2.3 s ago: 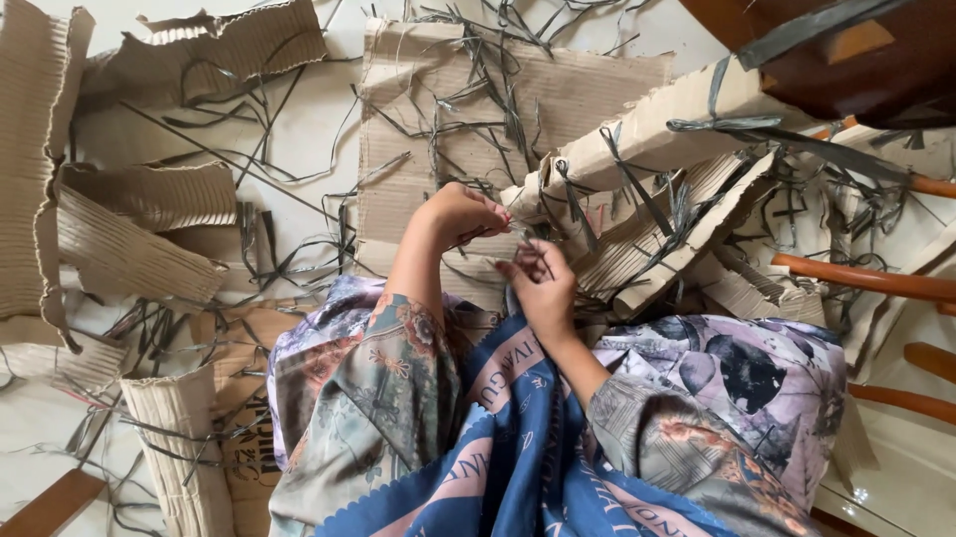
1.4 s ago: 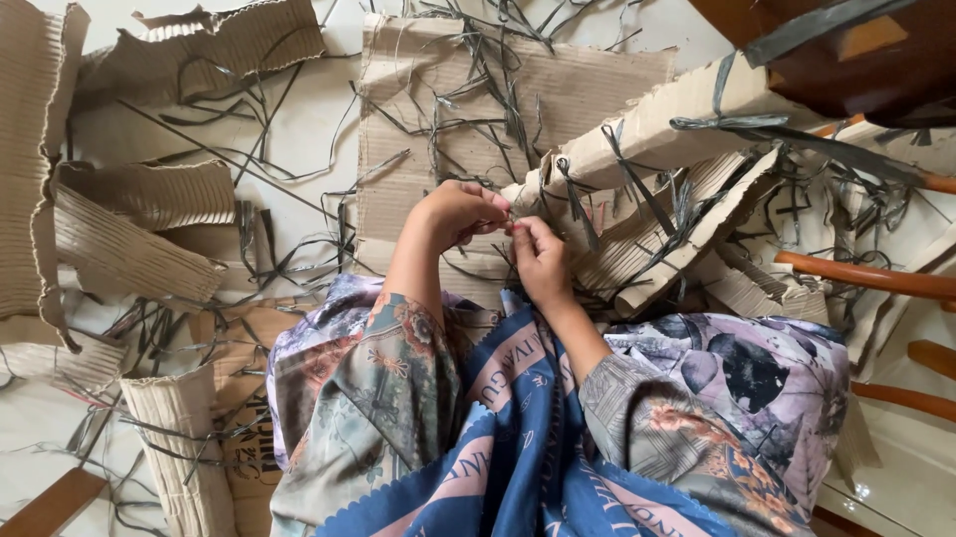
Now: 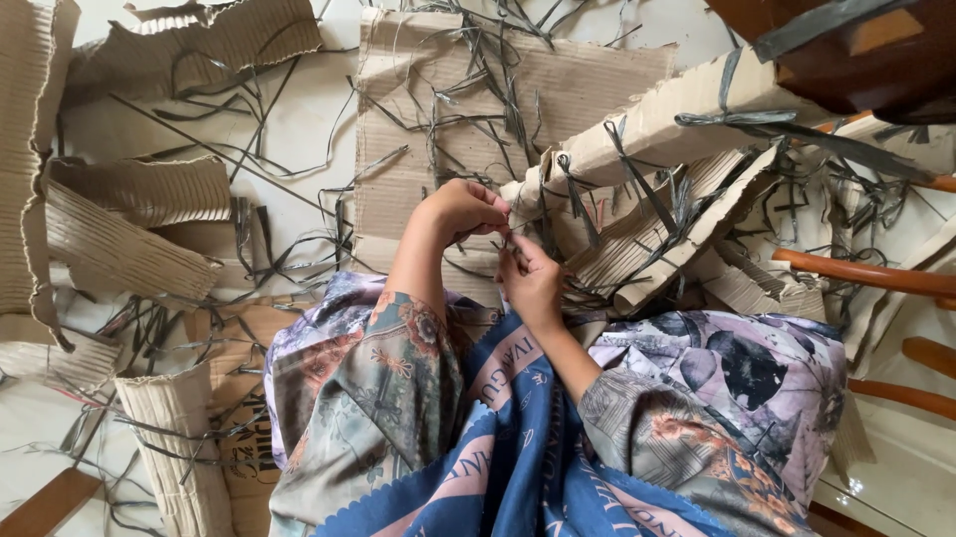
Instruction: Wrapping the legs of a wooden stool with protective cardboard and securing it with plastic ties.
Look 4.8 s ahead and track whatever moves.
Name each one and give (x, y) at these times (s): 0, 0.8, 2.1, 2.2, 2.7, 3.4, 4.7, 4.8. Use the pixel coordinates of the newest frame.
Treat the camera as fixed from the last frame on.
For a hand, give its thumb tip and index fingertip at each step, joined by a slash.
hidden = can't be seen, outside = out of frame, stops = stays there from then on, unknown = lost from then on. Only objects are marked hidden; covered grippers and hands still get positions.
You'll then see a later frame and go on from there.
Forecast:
gray plastic tie: (508, 234) (505, 223) (526, 219) (526, 215) (531, 223) (513, 224) (528, 203) (529, 204)
left hand: (502, 221)/(503, 215) (495, 191)/(493, 180) (515, 206)/(514, 197) (516, 199)/(513, 195) (517, 197)/(513, 186) (522, 196)/(516, 197) (524, 204)/(522, 204) (524, 204)/(525, 201)
right hand: (505, 251)/(505, 233) (501, 280)/(505, 282) (510, 242)/(508, 230) (507, 242)/(499, 233) (500, 242)/(493, 245) (485, 259)/(473, 260) (529, 204)/(520, 211) (524, 205)/(517, 212)

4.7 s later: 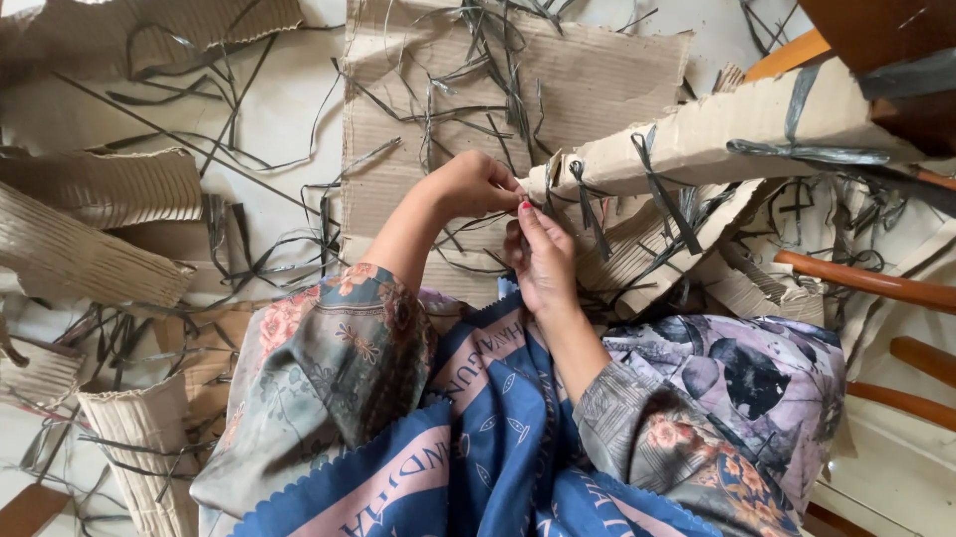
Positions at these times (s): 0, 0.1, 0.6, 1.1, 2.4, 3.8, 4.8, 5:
wooden stool wrapped in cardboard: (863, 90) (863, 90) (863, 90) (863, 90) (863, 90) outside outside outside
left hand: (519, 201)/(515, 201) (519, 202)/(519, 197) (506, 209)/(502, 204) (507, 205)/(506, 204) (513, 167)/(504, 162) (670, 186)/(666, 105) (452, 35)/outside (388, 41)/outside
right hand: (525, 203)/(515, 210) (519, 204)/(511, 211) (515, 215)/(523, 212) (526, 212)/(538, 213) (527, 255)/(521, 266) outside (642, 281)/(774, 34) (525, 367)/(489, 313)

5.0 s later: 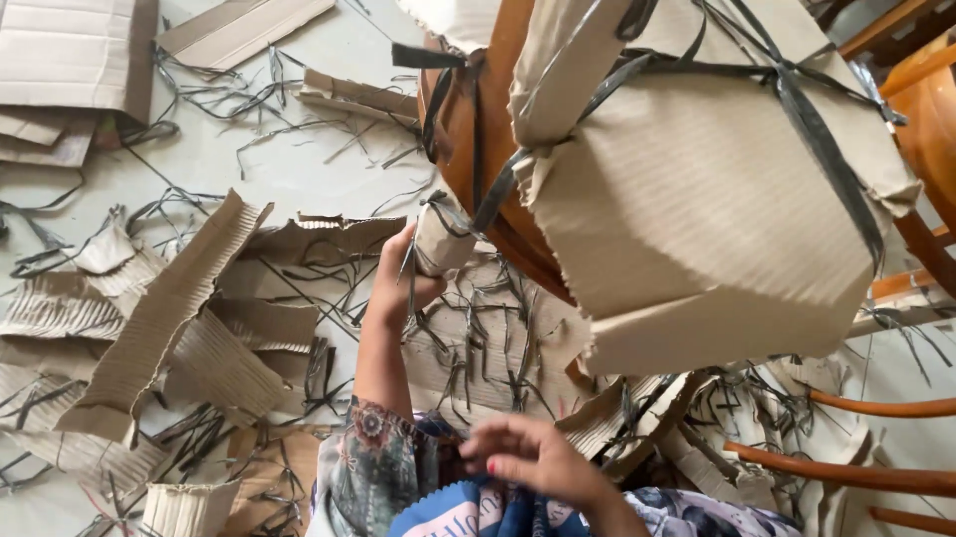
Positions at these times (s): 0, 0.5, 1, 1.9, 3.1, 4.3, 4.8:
wooden stool wrapped in cardboard: (665, 172) (638, 172) (604, 206) (577, 178) (705, 203) (672, 192) (677, 194)
left hand: (446, 274)/(448, 233) (419, 264)/(421, 225) (683, 467)/(627, 345) (496, 272)/(501, 256) (572, 183)/(578, 169) (545, 316)/(545, 319) (573, 330)/(572, 335)
right hand: (495, 469)/(475, 428) (546, 517)/(530, 497) (629, 444)/(625, 414) (633, 332)/(620, 311) (612, 331)/(631, 328) (887, 311)/(832, 257) (884, 329)/(824, 285)

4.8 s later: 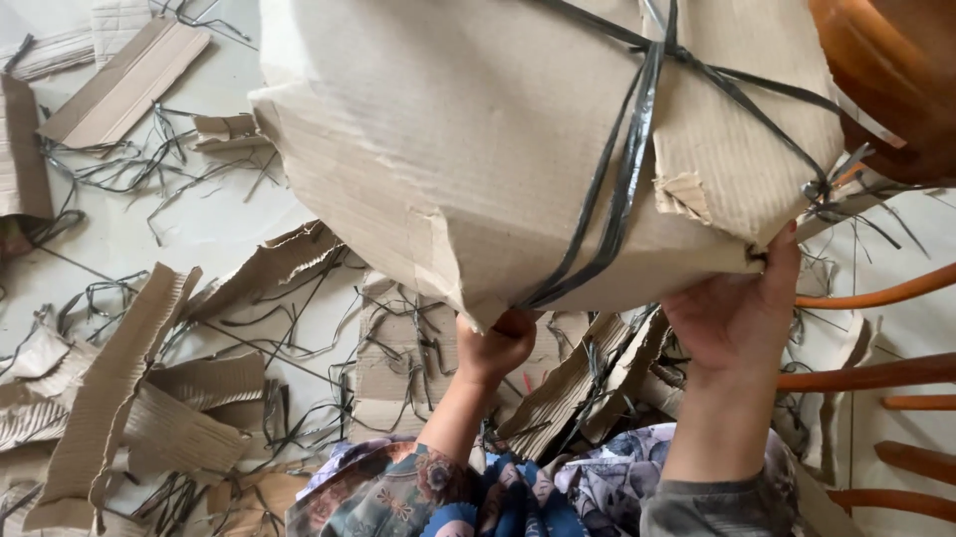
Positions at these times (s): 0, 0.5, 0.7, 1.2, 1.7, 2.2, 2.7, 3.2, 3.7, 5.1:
wooden stool wrapped in cardboard: (545, 157) (534, 198) (528, 253) stops
small corrugated cardboard piece: (556, 395) (556, 395) (556, 395) (555, 387) (600, 394) (506, 379) (479, 334) stops
gray plastic tie: hidden hidden hidden hidden hidden hidden hidden (466, 414) (456, 432) (541, 400)
left hand: (520, 311)/(519, 316) (525, 337)/(504, 334) (496, 386)/(437, 338) (509, 525)/(500, 500) (470, 454)/(460, 437) (472, 407)/(481, 375) (464, 358)/(448, 343) (451, 360)/(427, 311) (433, 368)/(424, 336) (536, 399)/(527, 392)
right hand: (785, 229)/(731, 196) (767, 332)/(679, 295) (577, 411)/(578, 387) (542, 422)/(531, 421) (631, 409)/(620, 412) (547, 384)/(552, 369) (532, 345)/(551, 309) (474, 417)/(471, 395) (446, 426)/(453, 421) (550, 422)/(543, 385)

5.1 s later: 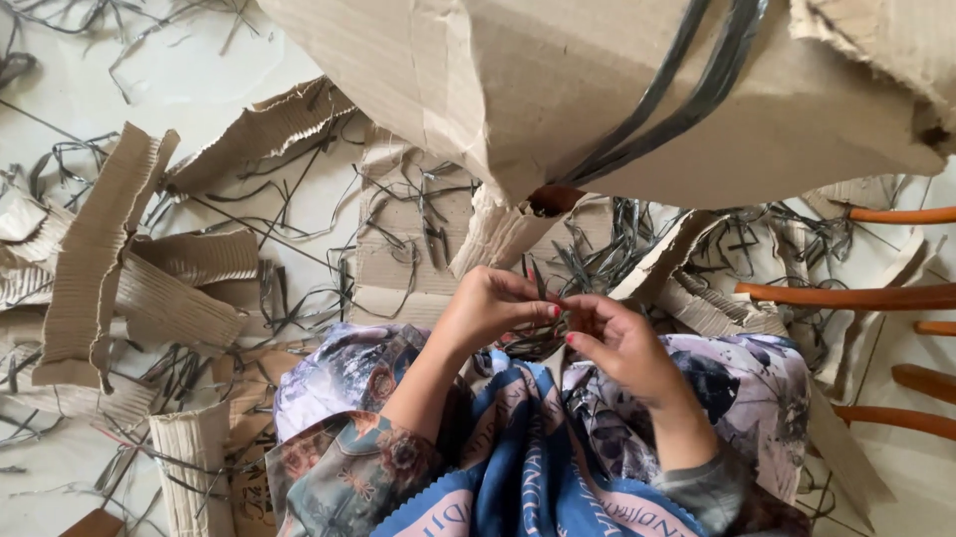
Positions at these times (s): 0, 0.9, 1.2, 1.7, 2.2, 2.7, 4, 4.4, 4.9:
small corrugated cardboard piece: (500, 231) (500, 231) (539, 229) (535, 234) (530, 241) (530, 241) hidden hidden hidden
gray plastic tie: (562, 318) (613, 316) (608, 228) (577, 213) (601, 205) (605, 197) (605, 237) (606, 209) (586, 222)
left hand: (559, 317)/(548, 309) (507, 254)/(492, 236) (568, 242)/(540, 195) (577, 221)/(558, 199) (560, 185)/(549, 159) (534, 162)/(531, 131) (565, 219)/(564, 232) (575, 212)/(569, 210) (571, 218)/(581, 224)
right hand: (569, 341)/(564, 303) (636, 290)/(635, 289) (617, 233)/(620, 228) (585, 209)/(574, 221) (577, 205)/(569, 192) (594, 201)/(619, 261) (589, 194)/(618, 207) (600, 228)/(597, 239) (605, 228)/(591, 217)

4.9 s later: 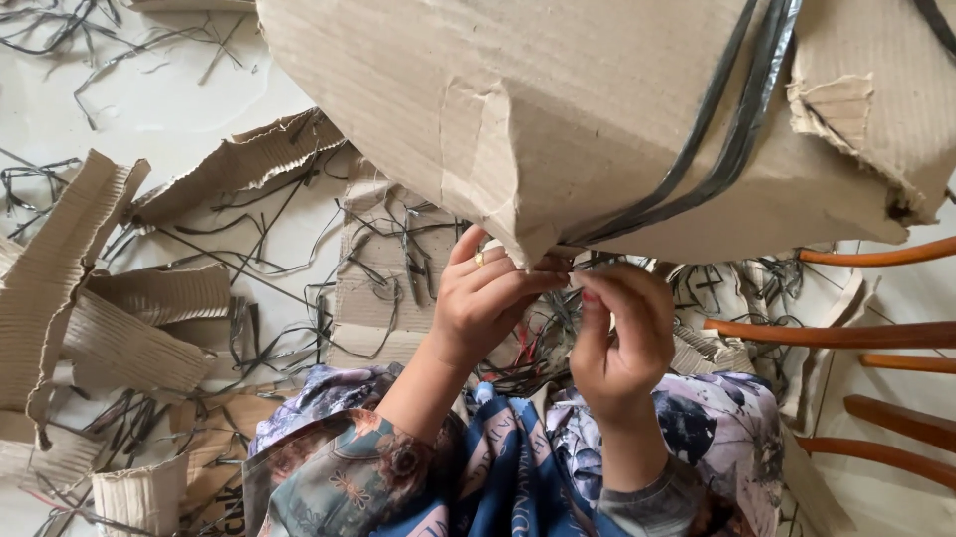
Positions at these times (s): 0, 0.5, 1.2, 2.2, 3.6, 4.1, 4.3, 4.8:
gray plastic tie: (568, 280) (563, 277) (549, 268) (542, 264) (538, 266) (555, 261) (563, 282) (555, 306)
left hand: (553, 276)/(563, 281) (551, 296)/(560, 301) (535, 285)/(534, 300) (497, 262)/(497, 288) (502, 260)/(501, 273) (543, 265)/(547, 271) (535, 256)/(541, 262) (525, 262)/(529, 262)
right hand: (585, 286)/(572, 275) (565, 273)/(557, 267) (555, 279)/(553, 274) (588, 246)/(578, 253) (580, 258)/(579, 239) (580, 264)/(573, 269) (567, 288)/(572, 292) (546, 285)/(541, 289)

